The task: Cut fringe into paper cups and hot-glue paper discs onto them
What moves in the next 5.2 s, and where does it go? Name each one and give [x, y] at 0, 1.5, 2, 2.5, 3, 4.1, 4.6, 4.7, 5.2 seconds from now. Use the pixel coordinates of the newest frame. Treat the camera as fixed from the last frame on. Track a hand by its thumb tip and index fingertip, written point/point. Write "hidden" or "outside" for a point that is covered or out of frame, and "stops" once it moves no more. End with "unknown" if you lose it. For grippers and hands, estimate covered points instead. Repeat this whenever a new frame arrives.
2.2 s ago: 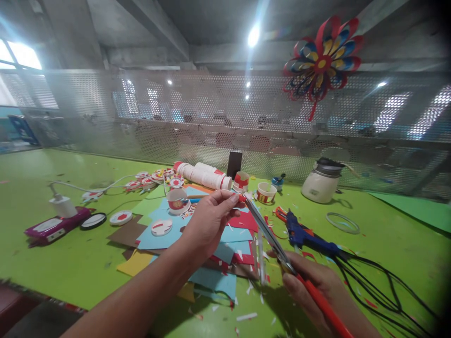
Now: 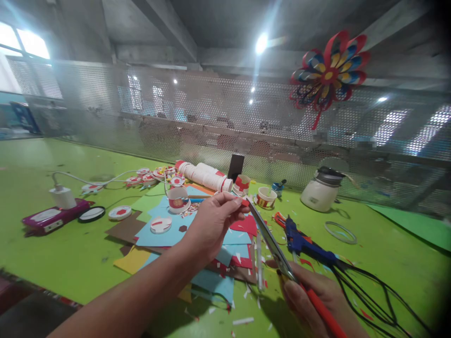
large scissors with red and yellow handles: [287, 269] [287, 283] [282, 287] [283, 289] [284, 289] [286, 290] stops
small red and white paper strip: [245, 203] [235, 207] [229, 214] stops
left hand: [245, 201]/[242, 204] [234, 203]/[233, 204] [229, 212]/[228, 211] [229, 214]/[227, 213] [228, 214]/[227, 214] [229, 215]/[228, 214] [230, 217]/[228, 215] [230, 217]/[228, 215] [233, 214]/[229, 213]
right hand: [282, 278]/[264, 269] [290, 299]/[264, 284] [287, 312]/[260, 284] [287, 314]/[260, 284] [287, 315]/[260, 287] [293, 314]/[268, 290] [292, 316]/[264, 289] [291, 316]/[263, 288] [289, 316]/[267, 283]

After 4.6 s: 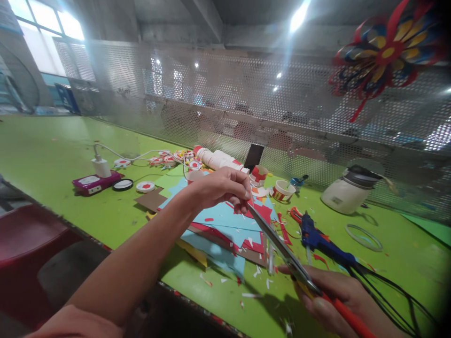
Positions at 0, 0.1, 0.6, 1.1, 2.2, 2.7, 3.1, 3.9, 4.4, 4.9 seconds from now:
large scissors with red and yellow handles: [303, 276] [303, 276] [303, 274] [311, 253] [349, 242] [342, 245] [320, 244] [303, 259] stops
small red and white paper strip: [250, 201] [250, 201] [251, 200] [263, 185] [309, 250] [303, 243] [276, 203] [267, 186] stops
left hand: [251, 200]/[249, 198] [251, 200]/[249, 198] [255, 198]/[251, 196] [263, 186]/[262, 187] [316, 263]/[304, 263] [315, 252]/[303, 257] [282, 205]/[279, 213] [269, 186]/[268, 191] stops
right hand: [307, 298]/[278, 271] [306, 299]/[277, 271] [302, 298]/[280, 268] [307, 262]/[295, 256] [319, 249]/[318, 232] [313, 252]/[316, 231] [309, 250]/[297, 239] [296, 269]/[278, 248] stops

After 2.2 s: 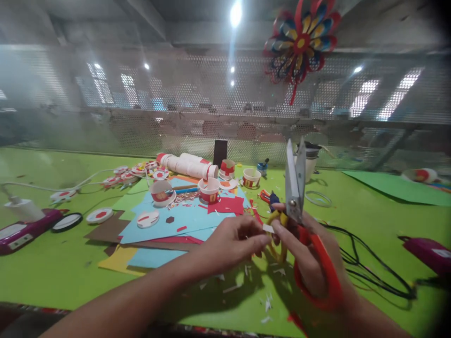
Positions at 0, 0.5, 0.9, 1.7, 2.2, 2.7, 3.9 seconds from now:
large scissors with red and yellow handles: [295, 211] [290, 216] [275, 221] [264, 240] [264, 241] stops
small red and white paper strip: [268, 229] [261, 225] [232, 195] [219, 182] [218, 182] [218, 182] [213, 178]
left hand: [272, 240]/[266, 242] [270, 230]/[264, 238] [236, 196]/[236, 204] [221, 182]/[221, 186] [220, 182]/[220, 187] [220, 181]/[219, 186] [213, 176]/[213, 182]
right hand: [275, 226]/[273, 210] [270, 230]/[269, 211] [265, 230]/[258, 222] [258, 252]/[244, 237] [258, 250]/[245, 236] [256, 251]/[244, 239] [258, 255]/[244, 244]

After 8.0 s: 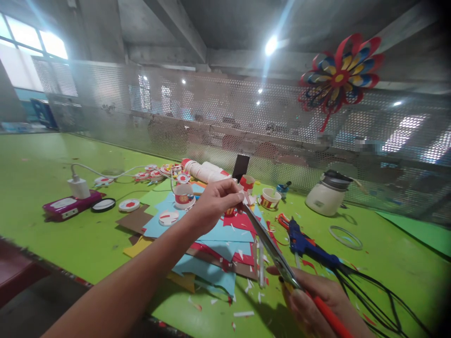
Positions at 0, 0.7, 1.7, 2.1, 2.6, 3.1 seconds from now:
right hand: [287, 290]/[265, 281] [283, 292]/[265, 284] [284, 281]/[265, 271] [283, 280]/[266, 271] [283, 280]/[265, 269] [282, 281]/[265, 265]

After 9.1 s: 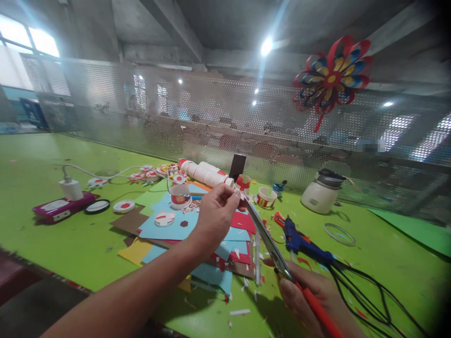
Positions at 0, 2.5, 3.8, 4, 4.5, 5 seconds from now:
large scissors with red and yellow handles: [281, 267] [288, 273] [285, 277] [283, 272] [284, 265] [284, 266]
right hand: [277, 277]/[261, 271] [290, 285]/[266, 280] [287, 294]/[263, 289] [285, 286]/[262, 274] [285, 278]/[264, 270] [283, 281]/[266, 272]

